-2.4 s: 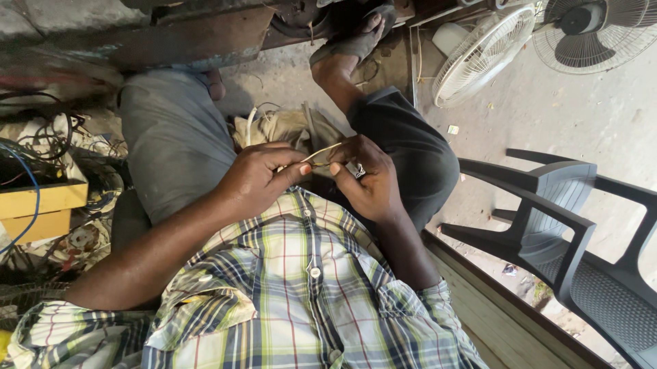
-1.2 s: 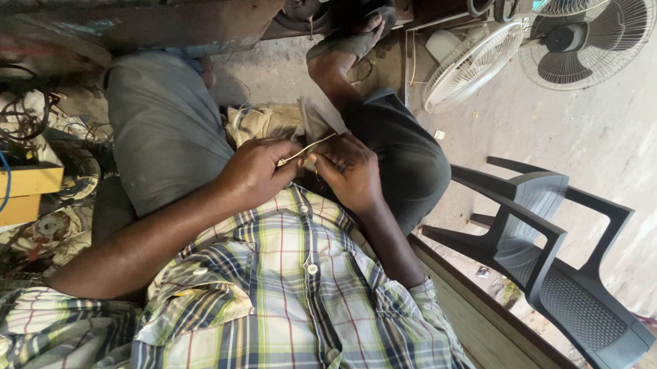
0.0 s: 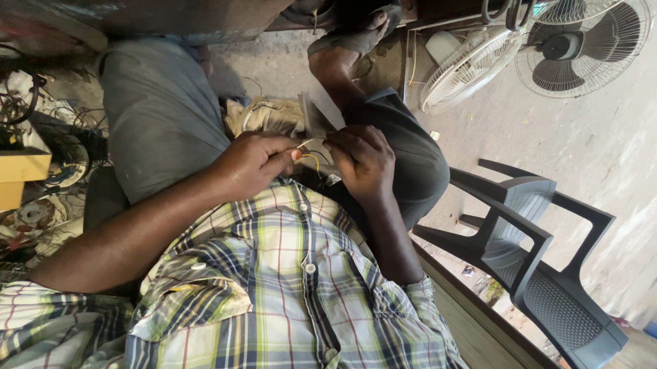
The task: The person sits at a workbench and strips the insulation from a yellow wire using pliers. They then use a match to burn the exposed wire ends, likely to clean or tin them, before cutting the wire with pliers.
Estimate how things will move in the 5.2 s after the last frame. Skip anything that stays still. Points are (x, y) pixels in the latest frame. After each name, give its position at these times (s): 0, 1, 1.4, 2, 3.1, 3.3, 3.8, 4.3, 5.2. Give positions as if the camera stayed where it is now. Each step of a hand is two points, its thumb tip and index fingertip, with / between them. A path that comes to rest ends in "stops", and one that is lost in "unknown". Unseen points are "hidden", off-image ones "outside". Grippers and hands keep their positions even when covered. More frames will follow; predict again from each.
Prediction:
bunch of short yellow and white wires: (302, 151) (292, 141) (289, 149) (289, 140) (292, 145) (293, 148) (298, 151) (297, 147) (286, 149)
left hand: (295, 156)/(301, 155) (288, 144)/(294, 150) (292, 159)/(294, 153) (298, 151)/(296, 154) (298, 158)/(296, 151) (300, 159)/(294, 150) (296, 159)/(289, 151) (293, 155)/(286, 150) (293, 159)/(291, 158)
right hand: (332, 143)/(332, 136) (321, 165)/(316, 157) (318, 161)/(318, 152) (320, 156)/(328, 135) (318, 150)/(316, 142) (319, 151)/(318, 142) (310, 161)/(307, 159) (309, 155)/(314, 150) (320, 167)/(319, 156)

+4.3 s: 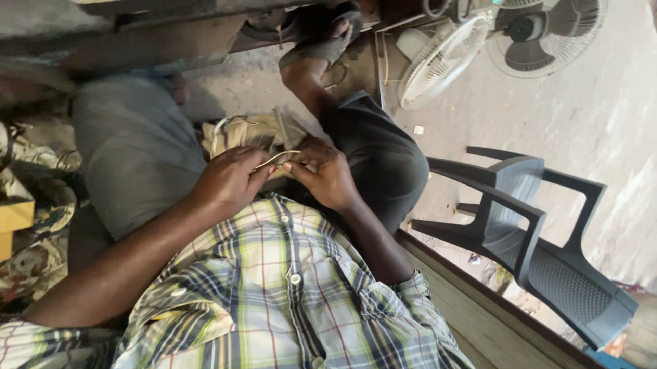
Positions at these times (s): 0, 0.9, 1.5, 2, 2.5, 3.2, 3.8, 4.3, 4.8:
bunch of short yellow and white wires: (273, 162) (262, 166) (262, 169) (255, 140) (249, 132) (247, 130) (256, 138) stops
large metal scissors: (449, 8) hidden hidden outside outside (305, 149) (293, 144) stops
left hand: (270, 170)/(263, 166) (270, 174)/(268, 173) (267, 177)/(263, 176) (269, 151)/(269, 152) (264, 142)/(270, 139) (256, 133)/(264, 132) (266, 141)/(276, 137) stops
right hand: (287, 168)/(291, 162) (297, 178)/(295, 168) (299, 184)/(295, 172) outside (427, 7)/(430, 27) (297, 201)/(317, 161) (281, 189)/(303, 172) (287, 178)/(306, 172) (287, 177)/(305, 170)

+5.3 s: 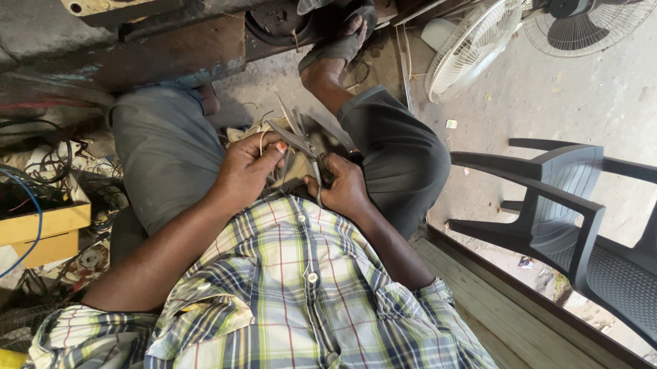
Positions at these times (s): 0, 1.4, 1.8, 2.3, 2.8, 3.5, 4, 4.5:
bunch of short yellow and white wires: (272, 146) (269, 146) (274, 143) (272, 142) (266, 137) (225, 151) (240, 149) (219, 142)
large metal scissors: (309, 149) (307, 155) (306, 150) (307, 149) (301, 146) (357, 116) (348, 107) (345, 107)
left hand: (281, 147)/(291, 142) (282, 151)/(287, 147) (281, 152)/(285, 146) (280, 149)/(282, 148) (274, 143)/(273, 146) (227, 153)/(228, 158) (247, 152)/(245, 158) (233, 148)/(232, 154)
right hand: (306, 180)/(326, 174) (303, 192)/(311, 184) (305, 191)/(313, 181) (302, 188)/(311, 179) (302, 191)/(312, 178) (346, 174)/(340, 155) (336, 168)/(334, 150) (330, 172)/(333, 148)

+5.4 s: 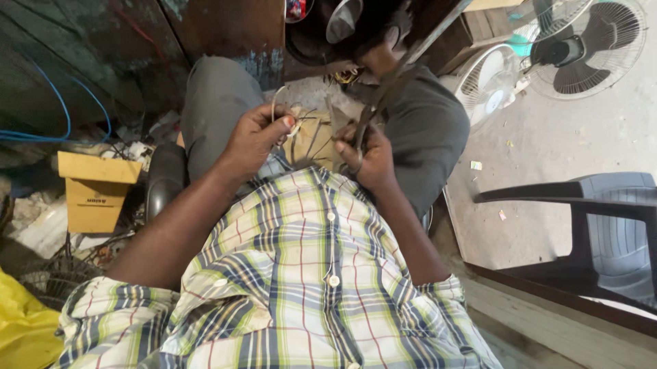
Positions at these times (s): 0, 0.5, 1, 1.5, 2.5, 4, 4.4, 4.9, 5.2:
bunch of short yellow and white wires: (283, 118) (292, 140) (289, 140) (295, 143) (295, 144) (290, 148) (301, 151) stops
large metal scissors: (378, 99) (357, 93) (349, 101) (352, 107) (344, 108) (352, 99) (366, 121) (352, 129) (344, 131)
left hand: (290, 121)/(293, 120) (298, 144)/(302, 144) (299, 143)/(301, 143) (302, 153)/(307, 145) (304, 155)/(305, 150) (301, 159)/(303, 157) stops
right hand: (338, 148)/(347, 138) (320, 140)/(331, 131) (318, 151)/(330, 139) (317, 152)/(331, 143) (318, 157)/(327, 149) (324, 161)/(337, 147) (325, 156)/(339, 144) (321, 148)/(330, 142) (317, 153)/(323, 150)

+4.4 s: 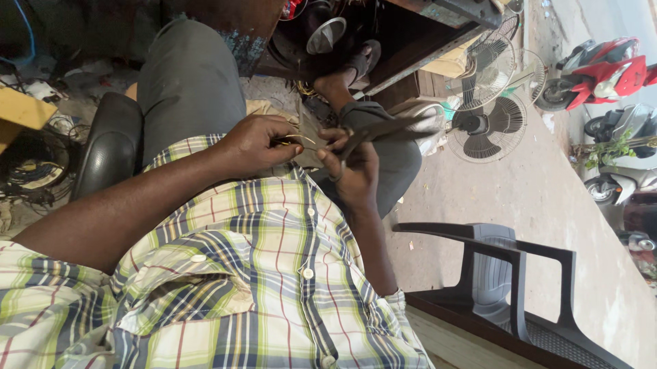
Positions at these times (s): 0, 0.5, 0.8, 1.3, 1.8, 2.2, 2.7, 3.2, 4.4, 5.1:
bunch of short yellow and white wires: (298, 141) (295, 141) (293, 142) (303, 143) (293, 117) (295, 115) (286, 113) (285, 117) (250, 35) (277, 69)
large metal scissors: (368, 133) (353, 136) (344, 136) (352, 114) (368, 103) (347, 106) (352, 109) (360, 105) (387, 109) (383, 110)
left hand: (297, 151)/(300, 145) (297, 152)/(294, 148) (296, 153)/(294, 147) (298, 151)/(293, 150) (289, 117)/(294, 125) (290, 113)/(296, 122) (276, 99)/(296, 112) (277, 113)/(298, 112) (253, 40)/(258, 41) (282, 74)/(286, 71)
right hand: (320, 153)/(335, 146) (318, 145)/(328, 142) (313, 148)/(319, 147) (318, 141)/(324, 137) (325, 137)/(335, 130) (302, 147)/(318, 136) (312, 142)/(328, 135) (318, 141)/(332, 133) (346, 133)/(350, 136) (335, 142)/(344, 140)

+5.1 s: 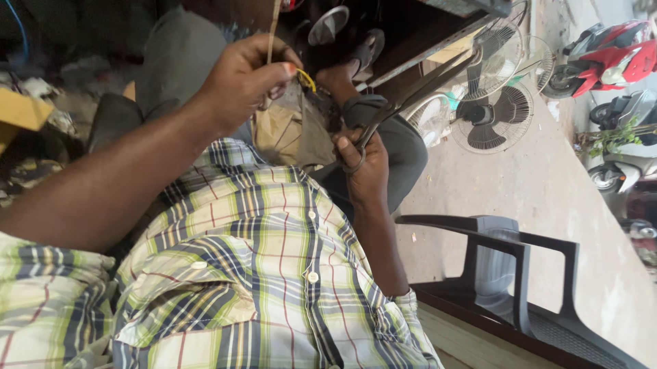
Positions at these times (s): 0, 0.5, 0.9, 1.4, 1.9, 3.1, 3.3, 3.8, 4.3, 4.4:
bunch of short yellow and white wires: (284, 66) (298, 100) (296, 104) (278, 97) (279, 78) (282, 75) (272, 79) (281, 105) (297, 89) (296, 90)
large metal scissors: (392, 108) (377, 87) (353, 83) (357, 82) (306, 104) (341, 105) (360, 99) (487, 22) outside outside
left hand: (289, 71)/(293, 68) (310, 105)/(312, 104) (294, 108)/(294, 108) (282, 104)/(288, 110) (283, 81)/(298, 83) (279, 74)/(294, 87) (271, 74)/(278, 98) (280, 103)/(284, 120) (292, 85)/(302, 97) (292, 85)/(301, 98)
right hand: (342, 141)/(351, 138) (328, 126)/(341, 121) (318, 122)/(323, 112) (328, 123)/(330, 112) (308, 152)/(296, 147) (321, 142)/(318, 142) (341, 132)/(338, 135) (462, 68)/(465, 66) outside outside

